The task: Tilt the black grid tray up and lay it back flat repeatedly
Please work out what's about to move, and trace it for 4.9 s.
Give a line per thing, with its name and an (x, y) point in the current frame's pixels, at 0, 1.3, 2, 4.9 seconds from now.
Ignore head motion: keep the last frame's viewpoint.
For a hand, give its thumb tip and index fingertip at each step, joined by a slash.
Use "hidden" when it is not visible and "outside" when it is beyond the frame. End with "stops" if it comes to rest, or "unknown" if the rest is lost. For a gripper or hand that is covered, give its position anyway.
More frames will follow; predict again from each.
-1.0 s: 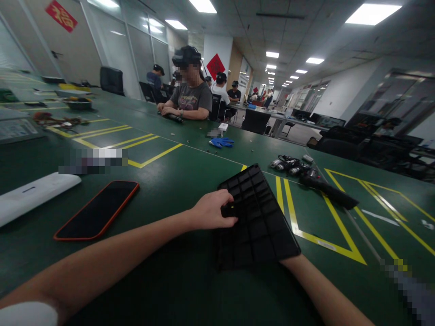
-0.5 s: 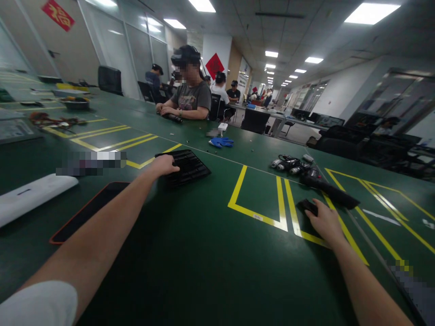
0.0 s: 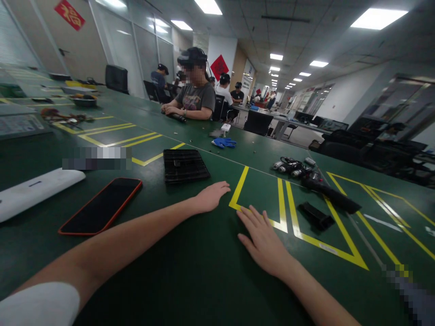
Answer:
black grid tray: (186, 166) (186, 166) (190, 170) (265, 224)
small black plastic stand: (316, 216) (308, 211) (306, 210) hidden
left hand: (217, 194)/(232, 190) (213, 177)/(214, 180) (187, 172)/(181, 169) (245, 210)/(237, 216)
right hand: (241, 232)/(236, 212) (304, 209)/(309, 204) (300, 209)/(304, 202) unknown

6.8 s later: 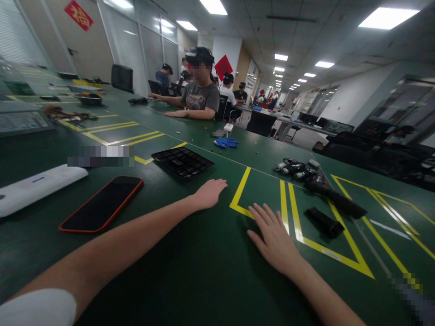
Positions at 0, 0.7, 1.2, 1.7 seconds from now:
small black plastic stand: (324, 223) (316, 215) stops
left hand: (216, 190)/(228, 186) (235, 210)/(242, 207) (218, 182)/(219, 184) (184, 151)/(180, 156)
right hand: (250, 229)/(248, 208) (311, 214)/(317, 209) stops

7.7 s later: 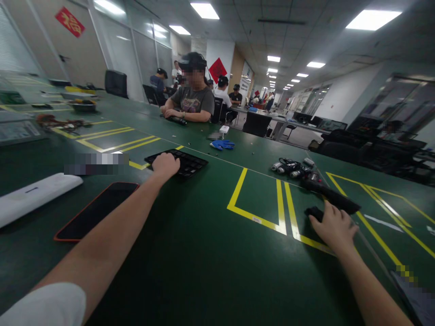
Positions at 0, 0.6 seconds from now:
small black plastic stand: (316, 215) (326, 224)
right hand: (311, 211)/(322, 202) (273, 220)/(270, 203)

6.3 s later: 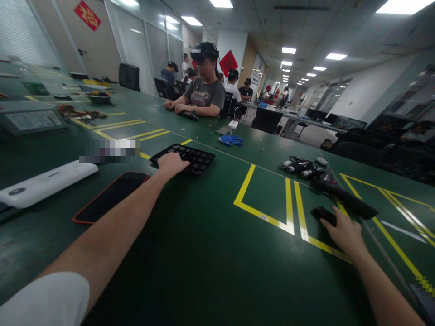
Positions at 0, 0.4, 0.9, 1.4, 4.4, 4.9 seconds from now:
black grid tray: (209, 182) (181, 159) (181, 159) (181, 159) (258, 236) (258, 235)
small black plastic stand: (326, 216) (336, 226) (336, 226) (318, 217) hidden hidden
right hand: (323, 215)/(332, 206) (274, 222)/(277, 201) (294, 215)/(295, 198) (315, 216)/(318, 207) unknown

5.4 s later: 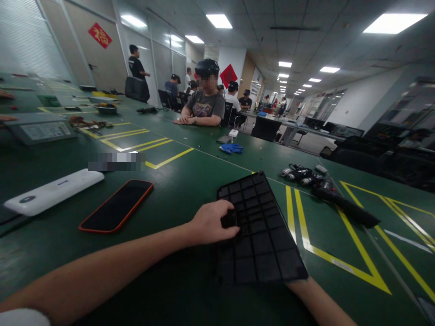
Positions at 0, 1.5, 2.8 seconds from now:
black grid tray: (257, 232) (186, 168) (192, 166)
left hand: (237, 227)/(234, 211) (236, 301)/(248, 289) (193, 168)/(186, 169)
right hand: (259, 237)/(249, 222) (300, 221)/(301, 208) (312, 223)/(314, 214)

